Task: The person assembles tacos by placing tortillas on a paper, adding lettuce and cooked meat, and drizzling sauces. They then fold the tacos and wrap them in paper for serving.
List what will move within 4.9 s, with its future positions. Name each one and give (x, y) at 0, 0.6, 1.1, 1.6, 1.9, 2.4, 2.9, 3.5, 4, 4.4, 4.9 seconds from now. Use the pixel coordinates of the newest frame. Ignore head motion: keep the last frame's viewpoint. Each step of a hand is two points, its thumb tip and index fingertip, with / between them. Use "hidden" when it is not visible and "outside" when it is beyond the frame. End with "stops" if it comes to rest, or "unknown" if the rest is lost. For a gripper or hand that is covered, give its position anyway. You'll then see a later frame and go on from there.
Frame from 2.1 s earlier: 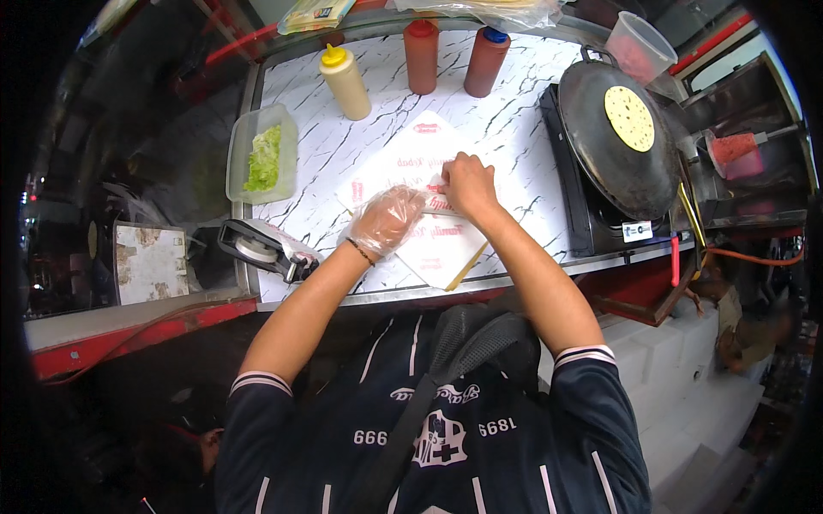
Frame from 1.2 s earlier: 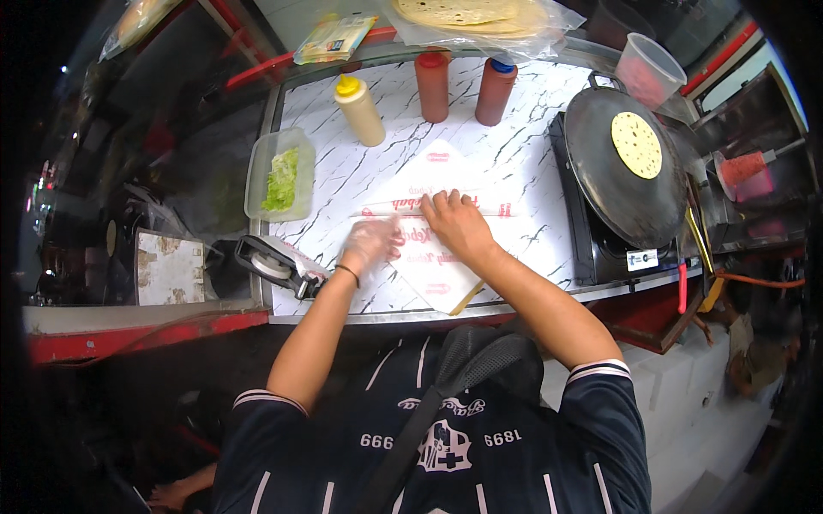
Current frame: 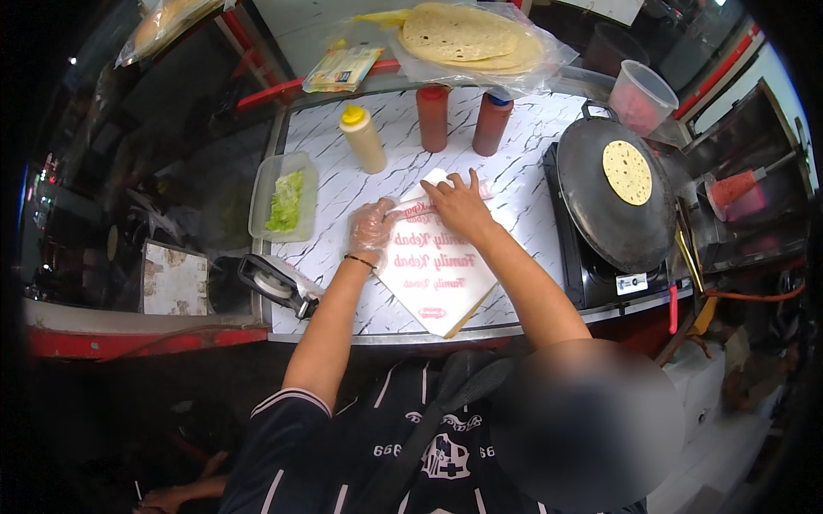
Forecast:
kebab roll wrapped in printed paper: (427, 202) (446, 187) (359, 265) (262, 280) (292, 245) (439, 220) (498, 216) (466, 262) (458, 256) stops
left hand: (397, 218)/(393, 205) (419, 211)/(411, 193) (389, 297)/(386, 279) (308, 310)/(304, 294) (333, 284)/(327, 274) (441, 267)/(438, 261) (485, 256)/(473, 204) (442, 284)/(439, 289) (429, 281)/(424, 282) (472, 318)/(464, 277) (470, 310)/(469, 278)
right hand: (436, 209)/(427, 185) (475, 267)/(469, 246) (384, 262)/(388, 261) (320, 306)/(314, 305) (348, 296)/(350, 294) (441, 256)/(462, 254) (476, 236)/(485, 213) (477, 288)/(482, 295) (452, 270)/(455, 247) (437, 256)/(439, 238) (304, 321)/(311, 305)

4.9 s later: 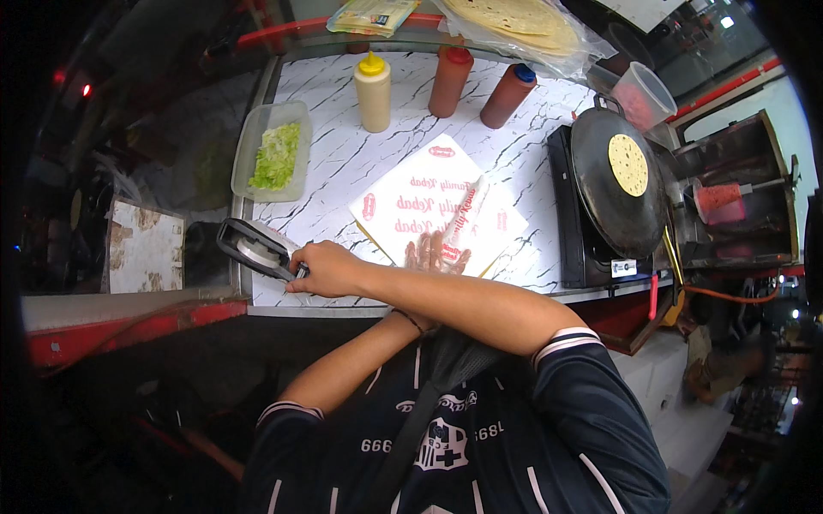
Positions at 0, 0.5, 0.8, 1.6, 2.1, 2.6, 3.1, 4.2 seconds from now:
kebab roll wrapped in printed paper: (462, 222) (461, 224) (465, 221) (464, 218) (327, 189) (331, 203) stops
small dark-speckled tortilla: (628, 164) (628, 164) (628, 164) (628, 164) (628, 164) (628, 164) (627, 160) (514, 9)
golden tortilla with brown center spot: (505, 15) (505, 15) (505, 15) (505, 15) (505, 15) (508, 7) outside (436, 220)
gold metal tongs: (674, 258) (674, 258) (674, 258) (674, 258) (674, 258) (677, 250) (641, 186) (667, 96)
left hand: (467, 283)/(467, 250) (466, 288)/(466, 250) (471, 292)/(464, 253) (454, 235)/(451, 187) (326, 188)/(312, 151) (488, 28)/(477, 17) outside (376, 285)/(367, 268)
right hand: (291, 291)/(297, 273) (332, 269)/(331, 264) (453, 244)/(452, 236) (522, 243)/(526, 241) (662, 272)/(677, 264) (691, 285)/(698, 268) (666, 230)/(669, 213) (679, 107)/(685, 108)

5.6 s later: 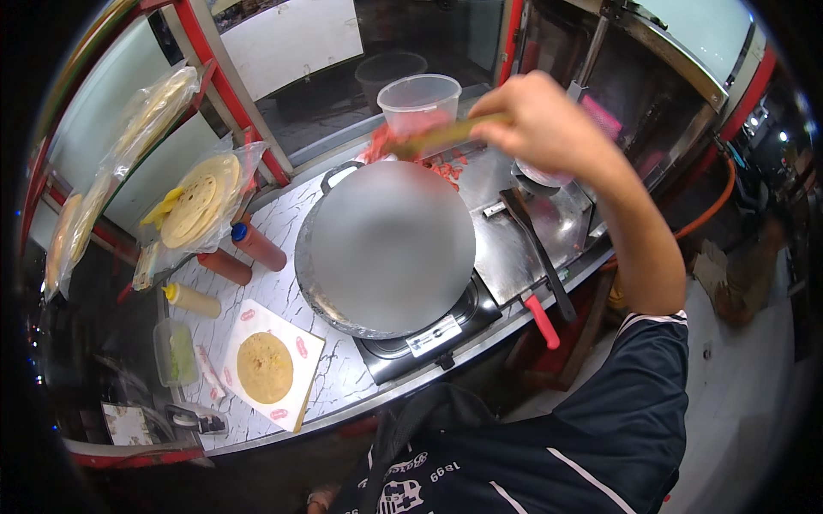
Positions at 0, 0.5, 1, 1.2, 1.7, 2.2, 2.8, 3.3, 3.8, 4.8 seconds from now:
gold metal tongs: (444, 134) (436, 238) (463, 232) (430, 251) (394, 305) (378, 309) (317, 374) (299, 367) (296, 379) (318, 372)
bunch of pink-red meat strips: (382, 143) (397, 249) stops
handful of shredded lettuce: hidden hidden hidden (183, 348) (177, 348) (218, 349) (283, 359) (260, 367) stops
pinch of shredded lettuce: hidden hidden hidden hidden hidden hidden hidden hidden (180, 342) (212, 347)
left hand: (338, 491)/(335, 487) (344, 492)/(344, 483) (192, 390)/(193, 382) (178, 351)/(178, 343) (168, 345)/(168, 342) (210, 357)/(210, 347) (263, 374)/(262, 359) (201, 358)/(200, 347) (178, 333)/(180, 332) (213, 349)/(215, 342)
right hand: (480, 132)/(475, 116) (464, 260)/(459, 238) (494, 264)/(490, 240) (461, 291)/(459, 261) (418, 357)/(420, 327) (409, 356)/(403, 323) (336, 398)/(328, 376) (309, 392)/(302, 373) (307, 409)/(304, 388) (335, 400)/(331, 377)

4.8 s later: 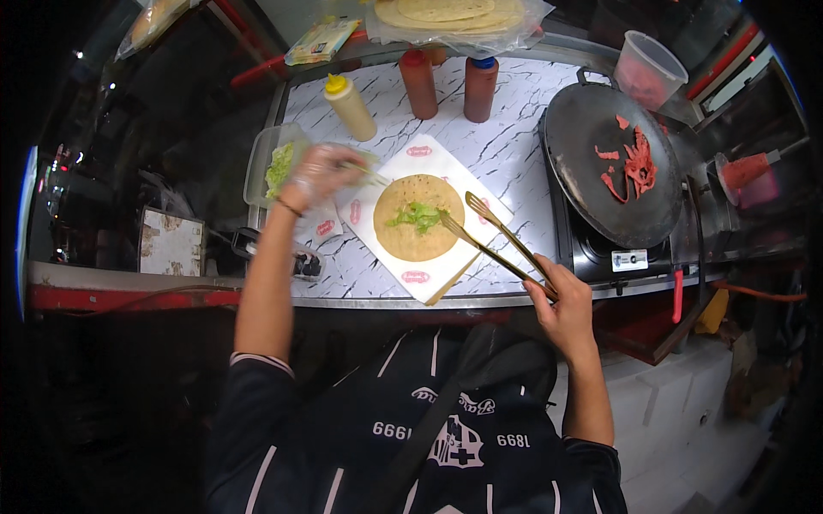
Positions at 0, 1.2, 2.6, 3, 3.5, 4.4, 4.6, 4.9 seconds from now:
gold metal tongs: (499, 245) (485, 245) (676, 161) (688, 146) (719, 143) (472, 246) (622, 187) (696, 176)
pinch of shredded lettuce: (368, 170) (399, 218) hidden hidden hidden hidden hidden hidden
bunch of dark red meat strips: hidden hidden (661, 140) (670, 133) (686, 98) (423, 230) stops
left hand: (358, 175)/(362, 167) (308, 178)/(309, 165) (359, 209)/(351, 184) (351, 223)/(344, 211) (328, 231)/(324, 216) (398, 239)/(404, 221) (377, 239)/(382, 221) (358, 219)/(357, 204)
right hand: (528, 283)/(538, 257) (510, 275)/(514, 253) (678, 174)/(678, 180) (691, 167)/(691, 164) (730, 190)/(738, 169) (512, 277)/(512, 245) (641, 253)/(655, 228) (700, 194)/(699, 200)

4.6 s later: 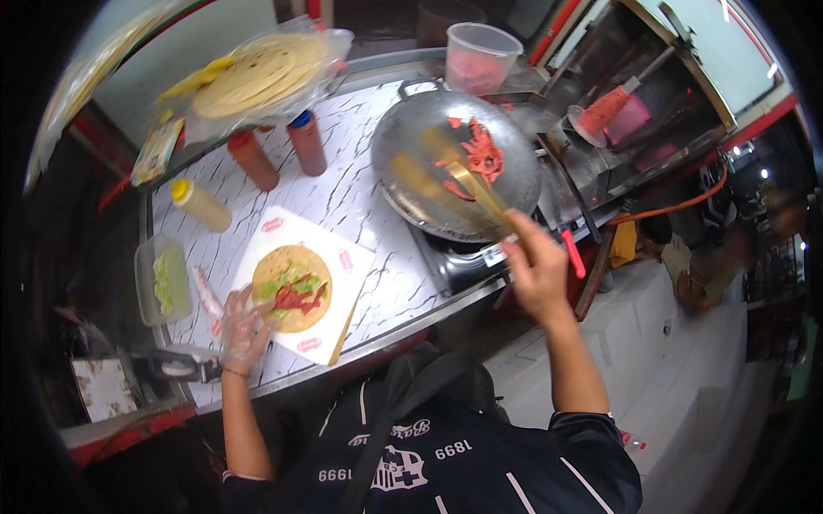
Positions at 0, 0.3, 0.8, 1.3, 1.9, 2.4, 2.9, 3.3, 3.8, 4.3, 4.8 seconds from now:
gold metal tongs: (460, 190) (551, 137) (533, 112) (560, 98) (364, 292) (362, 284) (507, 179) (519, 155) (516, 116) (540, 106) (362, 226)
bunch of pink-red meat strips: (478, 157) (478, 157) (478, 157) (478, 157) (478, 157) (478, 157) (476, 154) (464, 166) stops
small bunch of dark red meat strips: hidden (502, 108) (508, 109) (507, 75) (303, 288) (307, 285) hidden hidden hidden hidden hidden
left hand: (264, 321)/(261, 304) (241, 310)/(234, 296) (262, 325)/(253, 307) (237, 327)/(227, 312) (285, 316)/(281, 300) (276, 323)/(274, 301) (258, 331)/(243, 303) (272, 345)/(260, 327) (268, 359)/(257, 340) (254, 360)/(243, 342) (273, 320)/(265, 302)
right hand: (503, 243)/(510, 213) (560, 152)/(562, 157) (544, 129)/(543, 126) (589, 127)/(583, 111) (396, 309)/(390, 292) (413, 304)/(404, 282) (537, 207)/(537, 190) (542, 176)/(541, 162) (525, 132)/(527, 134) (555, 122)/(557, 117) (431, 244)/(419, 227)

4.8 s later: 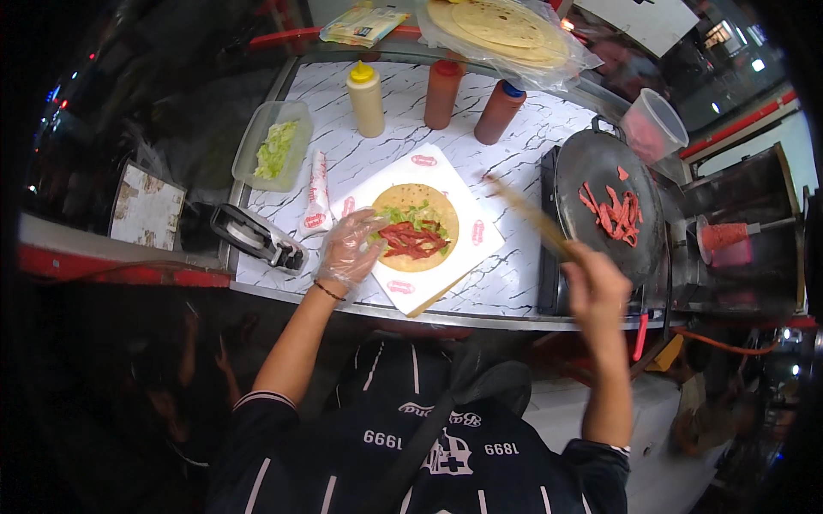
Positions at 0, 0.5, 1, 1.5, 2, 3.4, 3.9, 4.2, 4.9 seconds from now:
gold metal tongs: (530, 216) (624, 249) (640, 246) (652, 238) (657, 250) (705, 258) (703, 268) (704, 273) (670, 297)
left hand: (377, 243)/(382, 222) (410, 254)/(412, 216) (365, 276)/(374, 257) (325, 349)/(331, 351) (310, 350)/(311, 348) (315, 355)/(314, 348) (341, 371)/(338, 366) (345, 371)/(341, 367) (338, 375)/(335, 375)
right hand: (576, 266)/(577, 247) (629, 301)/(642, 283) (652, 277)/(658, 267) (652, 271)/(658, 261) (659, 278)/(669, 268) (695, 277)/(696, 279) (694, 287)/(696, 285) (695, 292)/(699, 289) (669, 315)/(671, 314)

